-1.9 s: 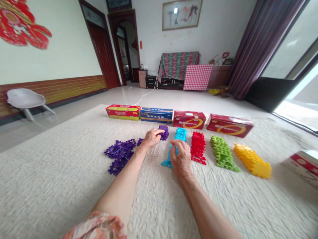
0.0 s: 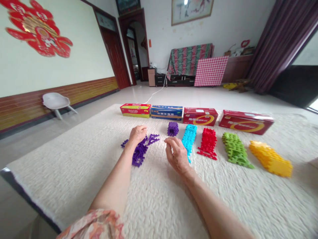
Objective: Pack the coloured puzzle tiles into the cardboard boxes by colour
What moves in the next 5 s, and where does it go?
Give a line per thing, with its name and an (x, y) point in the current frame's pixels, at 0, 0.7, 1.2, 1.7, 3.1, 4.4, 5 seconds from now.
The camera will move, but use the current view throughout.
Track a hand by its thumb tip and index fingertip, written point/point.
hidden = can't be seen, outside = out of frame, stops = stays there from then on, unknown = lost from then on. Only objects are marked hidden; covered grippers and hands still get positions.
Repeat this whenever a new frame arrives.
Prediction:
purple four-pane window tile: hidden hidden hidden hidden (159, 140) (167, 131) (165, 131)
purple four-pane window tile: (138, 159) (133, 164) (132, 164) (131, 164) (138, 163) stops
left hand: (145, 130)/(147, 129) (144, 134)/(145, 135) (138, 134)/(140, 132) (143, 134)/(145, 133) (151, 132)/(153, 130) stops
right hand: (169, 145)/(164, 143) (157, 157)/(153, 151) (157, 157)/(153, 152) (155, 156)/(151, 152) (166, 142)/(164, 137) (171, 136)/(169, 129) (162, 138)/(159, 135)

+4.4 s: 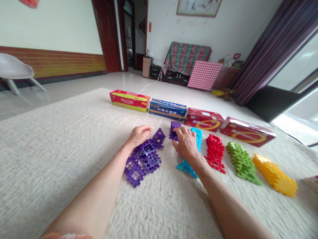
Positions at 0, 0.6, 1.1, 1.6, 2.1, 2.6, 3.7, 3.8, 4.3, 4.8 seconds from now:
purple lattice square tile: (148, 151) (148, 151) (148, 151) (152, 146) (152, 144) (174, 134) (173, 136) stops
left hand: (151, 132)/(152, 130) (150, 132)/(153, 129) (150, 130)/(151, 128) (151, 131)/(152, 129) (152, 131)/(154, 129) (153, 132)/(154, 129) (153, 133)/(154, 129) (153, 133)/(154, 129) (151, 131)/(153, 129) (143, 126)/(145, 124)
right hand: (175, 140)/(173, 131) (166, 142)/(162, 137) (159, 153)/(153, 145) (158, 148)/(155, 145) (156, 146)/(158, 145) (180, 132)/(178, 127) (175, 134)/(175, 133) (175, 135)/(175, 133) (167, 138)/(165, 138) (154, 140)/(150, 137)

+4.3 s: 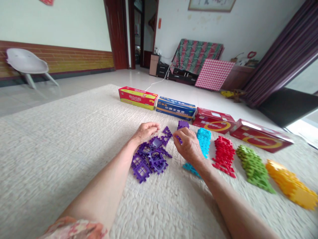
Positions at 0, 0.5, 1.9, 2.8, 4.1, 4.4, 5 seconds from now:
solid purple square tile: (157, 143) (157, 142) (177, 152) (180, 138) (179, 138) (179, 138) hidden
purple arch cutout tile: (157, 159) (157, 159) (157, 159) (157, 159) (154, 158) (178, 136) (180, 141)
left hand: (159, 129)/(160, 127) (150, 124)/(153, 122) stops
right hand: (175, 137)/(172, 137) (161, 138)/(157, 135) (179, 157)/(179, 152) (181, 144)/(179, 137) (160, 164)/(157, 162) (179, 145)/(177, 143) (181, 147)/(180, 147)

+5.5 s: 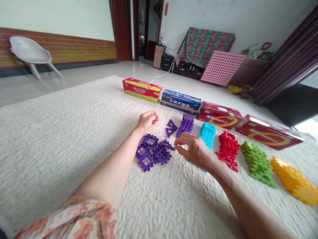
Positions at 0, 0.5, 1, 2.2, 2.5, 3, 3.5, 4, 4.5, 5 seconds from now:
purple lattice square tile: (162, 155) (162, 154) (166, 148) (184, 135) stops
solid purple square tile: hidden hidden (161, 154) (161, 154) (161, 154) (161, 154) (161, 154) (165, 151) (167, 148) (168, 149)
right hand: (178, 146)/(176, 147) (172, 158)/(166, 157) (176, 147)/(171, 148) (185, 141)/(187, 131) (185, 140)/(187, 130) (181, 141)/(181, 134) (166, 159)/(163, 158) (172, 147)/(169, 153) (168, 154)/(169, 141) (170, 155)/(171, 142)

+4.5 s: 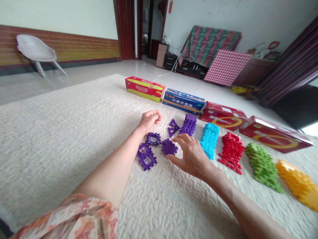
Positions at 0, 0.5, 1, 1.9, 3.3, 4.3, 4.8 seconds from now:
solid purple square tile: (169, 148) (169, 149) (184, 137) stops
purple round cutout tile: (154, 139) (154, 139) (154, 139) (154, 139) (178, 165) (181, 167) (182, 170)
purple openwork square tile: hidden hidden hidden (153, 141) (176, 165) (175, 164) (173, 165)
left hand: (159, 116)/(160, 113) (159, 117)/(161, 113) (159, 117)/(161, 113) (158, 116)/(160, 112) (159, 117)/(160, 114) (158, 136)/(157, 131) (155, 133)/(154, 128)
right hand: (170, 154)/(171, 141) (172, 155)/(173, 142) (185, 143)/(187, 132) (182, 143)/(181, 135) (178, 174)/(177, 157) (180, 176)/(179, 159) (181, 180)/(181, 158)

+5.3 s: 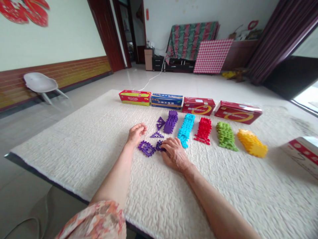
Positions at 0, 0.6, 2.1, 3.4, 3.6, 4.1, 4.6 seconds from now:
purple round cutout tile: (161, 145) (162, 145) (167, 129) stops
left hand: (144, 128)/(144, 125) (144, 128)/(144, 125) (145, 127)/(146, 125) (146, 127)/(146, 125) (146, 127)/(146, 125) (152, 134)/(156, 132) (151, 135)/(156, 132)
right hand: (164, 152)/(160, 148) (166, 147)/(162, 138) (169, 134)/(167, 124) (156, 141)/(153, 137) (155, 141)/(152, 141) (157, 141)/(154, 141) (158, 142)/(155, 136)

